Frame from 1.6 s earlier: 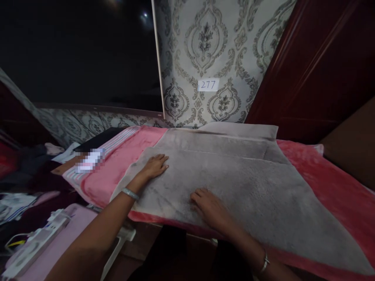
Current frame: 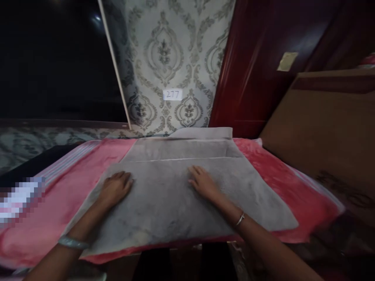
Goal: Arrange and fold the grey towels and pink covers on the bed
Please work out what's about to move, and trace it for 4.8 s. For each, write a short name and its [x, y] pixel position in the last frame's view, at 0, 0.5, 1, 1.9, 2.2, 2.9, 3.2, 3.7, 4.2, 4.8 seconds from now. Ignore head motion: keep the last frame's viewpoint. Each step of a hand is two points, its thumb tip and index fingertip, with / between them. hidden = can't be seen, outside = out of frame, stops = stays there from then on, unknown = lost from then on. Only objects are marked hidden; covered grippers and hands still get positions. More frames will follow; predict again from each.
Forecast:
grey towel: [176, 199] [176, 199] [176, 196] [186, 198] [188, 198] [188, 198] [188, 197] [188, 200] [189, 204] [186, 200]
left hand: [134, 180]/[136, 173] [145, 176]/[142, 167] unknown
right hand: [189, 182]/[187, 171] [243, 171]/[245, 165] [252, 169]/[251, 164] [244, 162]/[241, 162] [254, 161]/[249, 161] [250, 163]/[247, 163] [244, 157]/[242, 157] [246, 159]/[245, 160] [245, 159]/[244, 162] [196, 162]/[193, 162]

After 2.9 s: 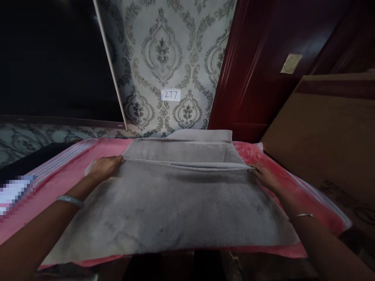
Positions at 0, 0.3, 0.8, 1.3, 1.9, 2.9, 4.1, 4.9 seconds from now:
grey towel: [180, 203] [181, 202] [182, 204] [183, 209] [179, 205] [178, 205] [170, 199] [173, 199]
right hand: [247, 169]/[244, 169] [242, 162]/[240, 161] [244, 164]/[242, 165] [242, 164]/[242, 167] [191, 166]/[188, 165] [181, 180]/[179, 170] [255, 181]/[254, 179] [235, 165]/[231, 157]

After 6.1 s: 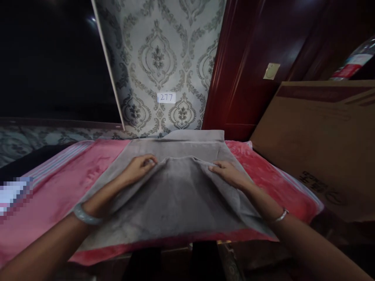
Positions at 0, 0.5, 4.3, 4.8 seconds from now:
grey towel: [178, 199] [174, 213] [189, 193] [181, 192]
left hand: [154, 164]/[157, 164] [180, 190]/[176, 201] [71, 231]/[90, 215] [112, 208]/[117, 194]
right hand: [209, 168]/[211, 173] [176, 205]/[177, 206] unknown

